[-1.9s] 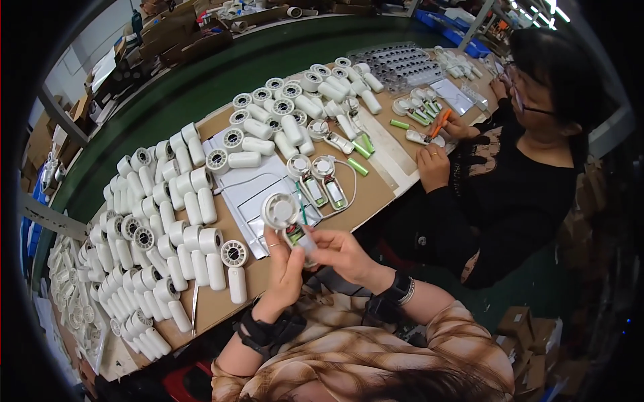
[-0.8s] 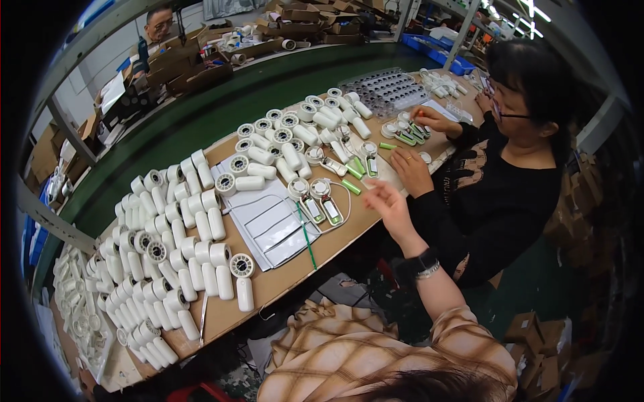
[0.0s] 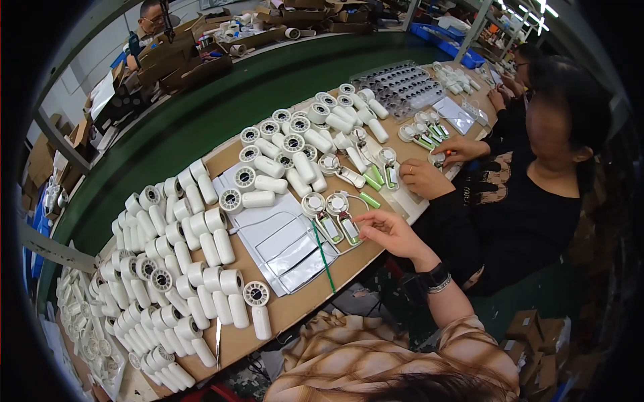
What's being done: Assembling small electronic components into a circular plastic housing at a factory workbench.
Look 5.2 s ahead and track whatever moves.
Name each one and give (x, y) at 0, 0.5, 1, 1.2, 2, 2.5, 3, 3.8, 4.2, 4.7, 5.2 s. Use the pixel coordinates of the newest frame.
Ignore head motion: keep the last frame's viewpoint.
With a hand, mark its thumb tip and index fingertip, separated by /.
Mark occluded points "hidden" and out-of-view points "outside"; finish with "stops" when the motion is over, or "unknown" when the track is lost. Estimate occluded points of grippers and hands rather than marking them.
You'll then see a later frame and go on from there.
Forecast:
white fan housing with loose wiring: (341, 171) (341, 171) (341, 171) (341, 171) (341, 169) (364, 146) (287, 261) (276, 282) (279, 275) (300, 261) (295, 261)
left hand: outside outside outside outside (280, 375)/(285, 370) (286, 362)/(298, 353) (308, 282)/(295, 253) (280, 287)/(289, 275) (283, 283)/(291, 278) (304, 274)/(293, 277) (296, 280)/(292, 264)
right hand: (364, 231)/(354, 221) (355, 209)/(351, 192) (347, 245)/(351, 197) (350, 241)/(356, 196) (348, 185)/(349, 167) (374, 172)/(379, 150) (306, 283)/(297, 257) (293, 283)/(277, 279) (297, 291)/(291, 285) (316, 277)/(311, 269) (339, 261)/(322, 255)

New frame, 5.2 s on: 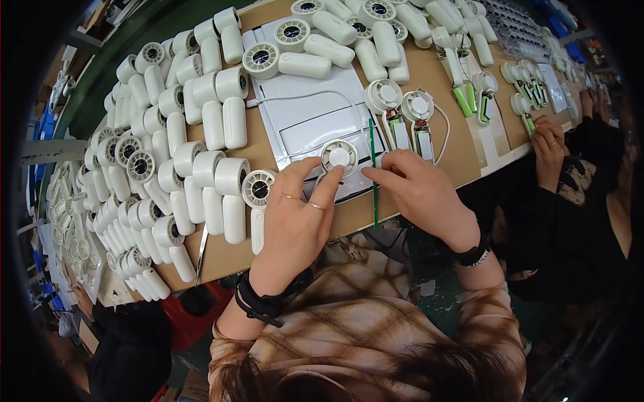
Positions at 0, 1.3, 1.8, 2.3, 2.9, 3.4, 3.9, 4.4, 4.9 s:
white fan housing with loose wiring: (336, 167) (336, 169) (333, 169) (333, 168) (332, 168) (332, 173) (330, 176) (328, 178) (336, 170)
thin green pick tool: (373, 171) (407, 211) (405, 208) (400, 207) (384, 191) (378, 190) (377, 186) (357, 190) hidden
left hand: (328, 193)/(330, 170) (327, 198)/(328, 184) (333, 200)/(333, 191) (336, 199)/(334, 189) (329, 193)/(326, 186) (318, 184)/(315, 179) (317, 182)/(319, 172) (311, 181)/(310, 168) (319, 198)/(324, 177)
right hand: (393, 185)/(376, 169) (374, 196)/(373, 190) (371, 193)/(364, 185) (369, 190)/(359, 184) (363, 177)/(346, 170) (358, 175)/(347, 169) (357, 176)/(346, 170) (349, 187)/(340, 175) (363, 180)/(352, 173)

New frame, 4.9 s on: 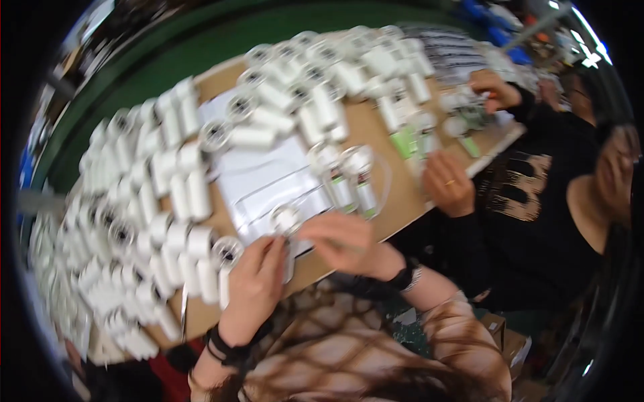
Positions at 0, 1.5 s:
right hand: (312, 236)/(301, 232) (331, 250)/(321, 250)

